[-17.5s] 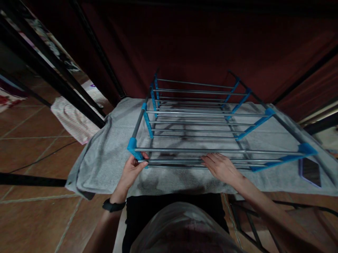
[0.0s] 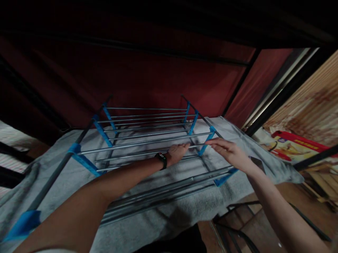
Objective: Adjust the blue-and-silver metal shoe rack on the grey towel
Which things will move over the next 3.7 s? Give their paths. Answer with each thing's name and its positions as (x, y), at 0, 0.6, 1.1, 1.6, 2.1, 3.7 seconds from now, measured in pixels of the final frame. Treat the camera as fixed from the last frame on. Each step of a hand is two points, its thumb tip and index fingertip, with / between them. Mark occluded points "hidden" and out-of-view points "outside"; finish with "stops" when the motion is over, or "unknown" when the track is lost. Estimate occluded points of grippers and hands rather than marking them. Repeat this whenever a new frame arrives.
silver metal rod: (158, 153) (159, 154) (154, 154) (155, 159) (155, 158) (157, 150)
left hand: (181, 151)/(190, 147) (185, 157)/(187, 154) (41, 146)/(59, 145) (92, 167)/(97, 160) (95, 164)/(98, 162) unknown
right hand: (213, 146)/(206, 143) (188, 156)/(182, 149) (190, 156)/(193, 160) (186, 157)/(189, 161) (185, 156)/(187, 161) (181, 147)/(185, 151)

